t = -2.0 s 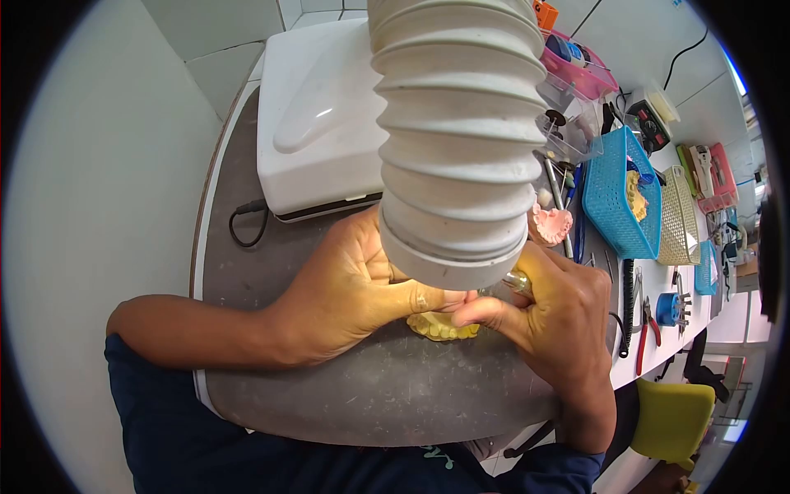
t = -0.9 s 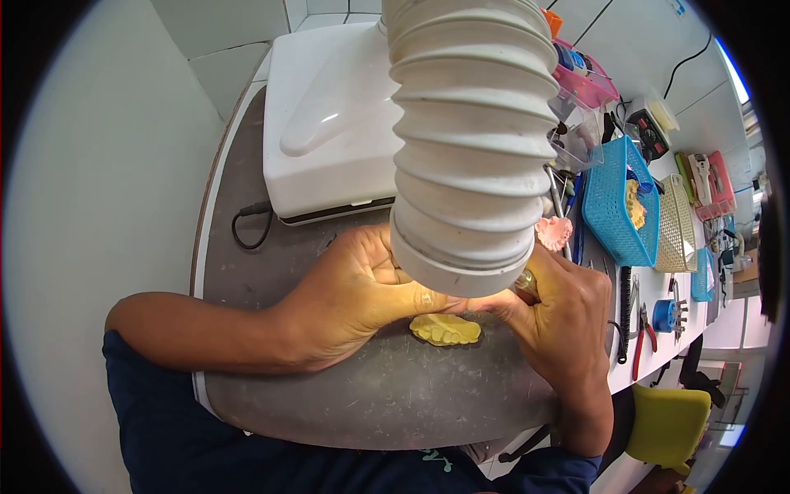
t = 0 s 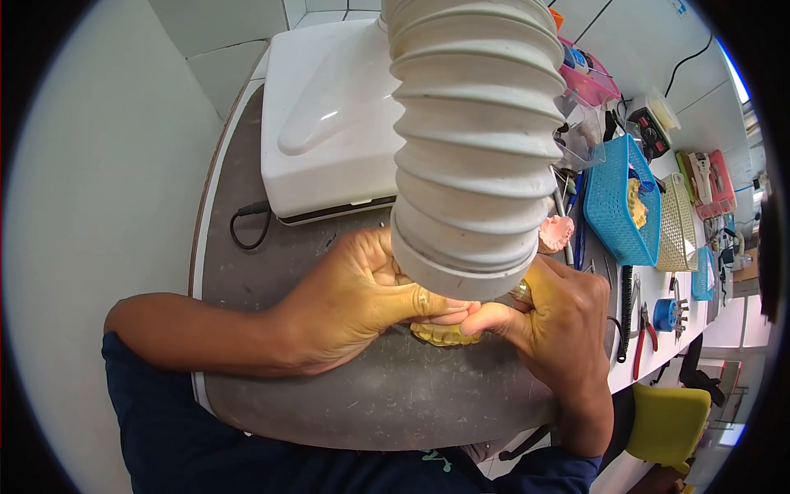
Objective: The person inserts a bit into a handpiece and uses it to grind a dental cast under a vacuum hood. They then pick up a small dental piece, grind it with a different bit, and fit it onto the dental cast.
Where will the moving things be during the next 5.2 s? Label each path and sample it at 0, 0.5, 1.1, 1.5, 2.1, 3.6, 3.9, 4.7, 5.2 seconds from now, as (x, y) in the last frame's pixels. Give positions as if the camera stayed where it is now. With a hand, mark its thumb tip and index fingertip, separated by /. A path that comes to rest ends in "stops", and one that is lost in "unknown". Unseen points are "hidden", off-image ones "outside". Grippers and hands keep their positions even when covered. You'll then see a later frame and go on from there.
black and silver rotary handpiece: (521, 291) (516, 295) (521, 293) (524, 291) (530, 285) (515, 300) (515, 301) (514, 305) (518, 296)
left hand: (462, 299)/(474, 266) (463, 301)/(473, 267) (461, 303)/(472, 267) (461, 303)/(472, 266) (457, 301)/(472, 247) (456, 302)/(472, 254) (456, 305)/(475, 255) (458, 303)/(473, 258) (460, 306)/(477, 263)

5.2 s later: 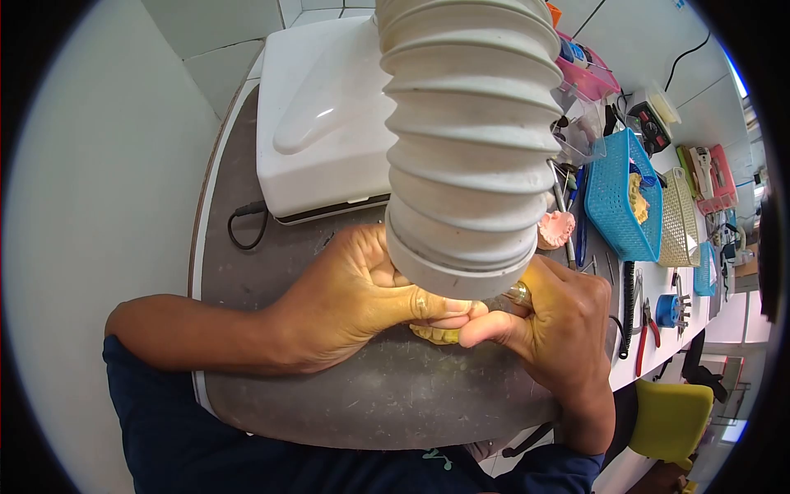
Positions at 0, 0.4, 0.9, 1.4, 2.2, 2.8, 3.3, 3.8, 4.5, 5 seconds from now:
black and silver rotary handpiece: (518, 294) (516, 302) (518, 293) (518, 295) (520, 293) (527, 294) (516, 307) (517, 306) (517, 305) (668, 289)
right hand: (451, 336)/(530, 305) (450, 342)/(528, 305) (450, 337)/(529, 300) (450, 339)/(529, 302) (449, 335)/(528, 301) (456, 328)/(536, 304) (452, 336)/(532, 308) (453, 340)/(533, 309) (453, 340)/(530, 308) (638, 261)/(644, 287)

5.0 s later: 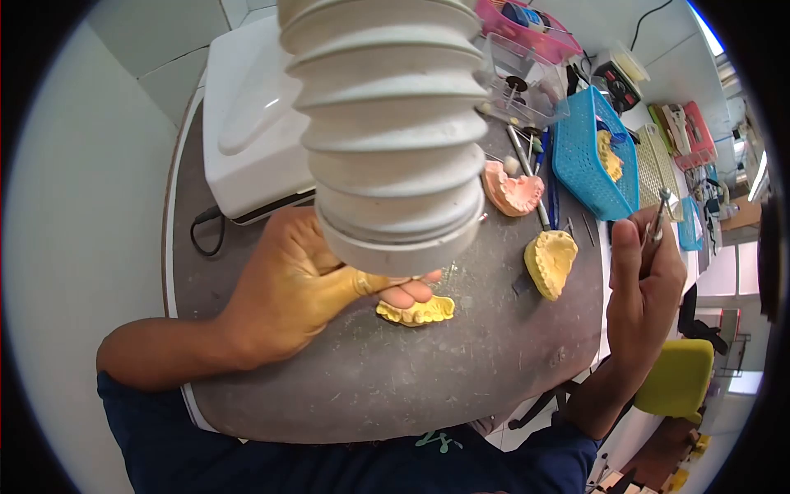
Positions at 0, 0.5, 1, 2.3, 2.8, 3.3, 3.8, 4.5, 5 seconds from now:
black and silver rotary handpiece: (650, 245) (598, 268) (597, 283) (591, 297) stops
yellow dental cast with teeth: (416, 311) (416, 311) (416, 311) (409, 304) (417, 293) (418, 296) (419, 303) (423, 298) (432, 323)
small white tooth piece: (424, 270) (414, 261) (411, 280) (491, 390) hidden hidden hidden hidden hidden
left hand: (408, 273)/(421, 239) (408, 256)/(407, 231) (410, 287)/(400, 244) (397, 330)/(412, 264) (407, 325)/(410, 253) (410, 321)/(408, 245) (411, 324)/(413, 256) (407, 319)/(395, 247) (410, 313)/(402, 278)
right hand: (614, 218)/(624, 245) (595, 260)/(606, 228) (589, 265)/(604, 239) (491, 400)/(472, 375) (438, 314)/(429, 278) (446, 300)/(430, 269) (448, 297)/(443, 289) (426, 332)/(435, 285) (428, 336)/(428, 297)

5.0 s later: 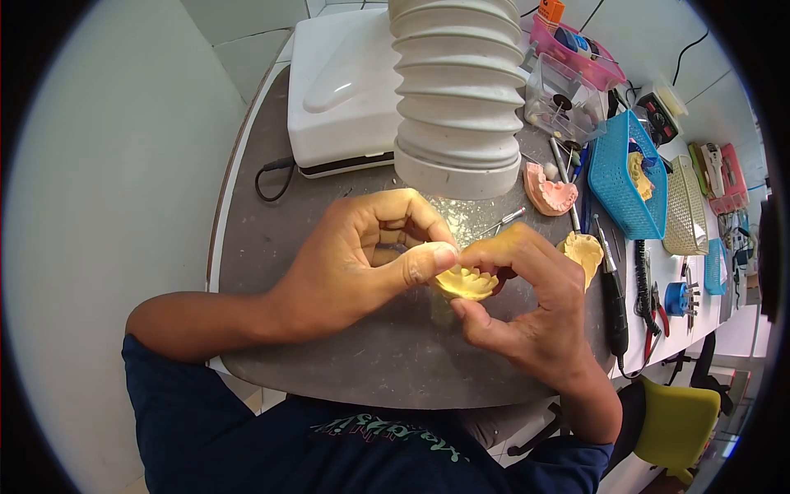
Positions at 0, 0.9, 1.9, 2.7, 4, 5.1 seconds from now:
yellow dental cast with teeth: (467, 283) (468, 243) (465, 246) (459, 247) (476, 244) (479, 260)
left hand: (451, 261)/(447, 236) (439, 246)/(439, 232) (438, 249)/(442, 244) (435, 241)/(433, 246) (432, 246)/(449, 232) (433, 264)/(443, 248)
right hand: (461, 295)/(467, 254) (465, 259)/(485, 207) (465, 263)/(481, 207) (463, 252)/(474, 213) (481, 256)/(498, 212) (485, 277)/(510, 226)

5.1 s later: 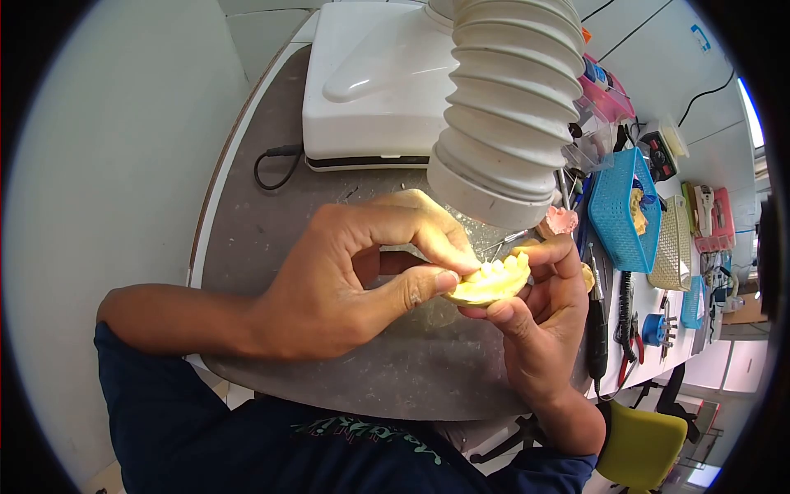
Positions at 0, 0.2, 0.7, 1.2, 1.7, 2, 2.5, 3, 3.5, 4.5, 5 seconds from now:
yellow dental cast with teeth: (492, 282) (493, 279) (485, 255) (481, 264) (480, 282) (480, 292) (478, 298) (472, 292) (477, 296) (478, 315) (481, 320)
left hand: (449, 281)/(462, 266) (450, 283)/(460, 266) (443, 266)/(460, 241) (429, 270)/(448, 227) (446, 298)/(453, 241) (441, 297)/(455, 246) (444, 301)/(460, 254) (438, 292)/(454, 255) (438, 299)/(459, 256) (425, 305)/(448, 305) (434, 307)/(451, 292)
right hand: (501, 301)/(521, 250) (494, 302)/(522, 249) (486, 270)/(499, 220) (488, 290)/(508, 243) (485, 306)/(511, 264) (480, 314)/(512, 283) (471, 321)/(510, 292) (469, 312)/(500, 288) (472, 315)/(506, 290) (469, 331)/(503, 311) (472, 324)/(500, 299)

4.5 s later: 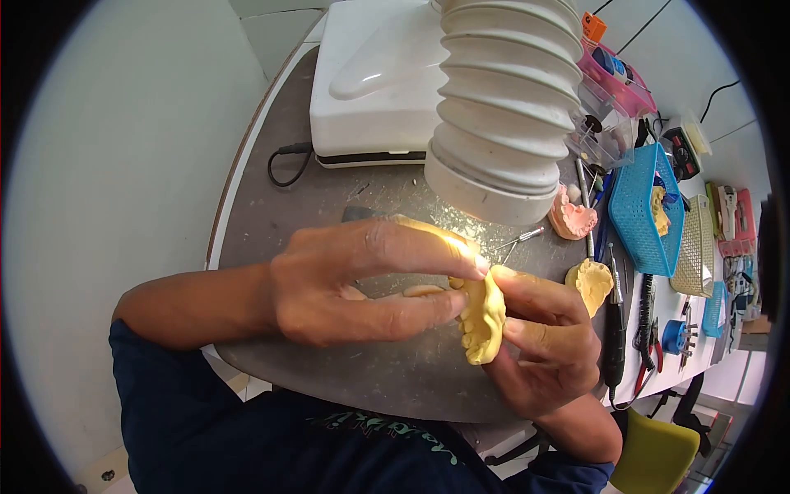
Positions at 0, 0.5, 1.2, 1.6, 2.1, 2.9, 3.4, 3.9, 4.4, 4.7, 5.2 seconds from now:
yellow dental cast with teeth: (481, 315) (484, 321) (486, 333) (482, 332) (476, 341) (476, 346) (498, 280) (481, 263) stops
left hand: (428, 303)/(449, 304) (438, 305)/(452, 290) (436, 316)/(448, 302) (435, 311)/(455, 302) (437, 312)/(454, 310) (439, 323)/(449, 316) (449, 289)/(462, 266) (451, 259)/(449, 266) (453, 266)/(454, 264) stops
right hand: (474, 331)/(506, 313) (478, 325)/(502, 299) (462, 336)/(504, 308) (463, 334)/(502, 309) (461, 344)/(505, 325) (461, 348)/(509, 333) (484, 305)/(521, 242) (482, 278)/(492, 246) stops

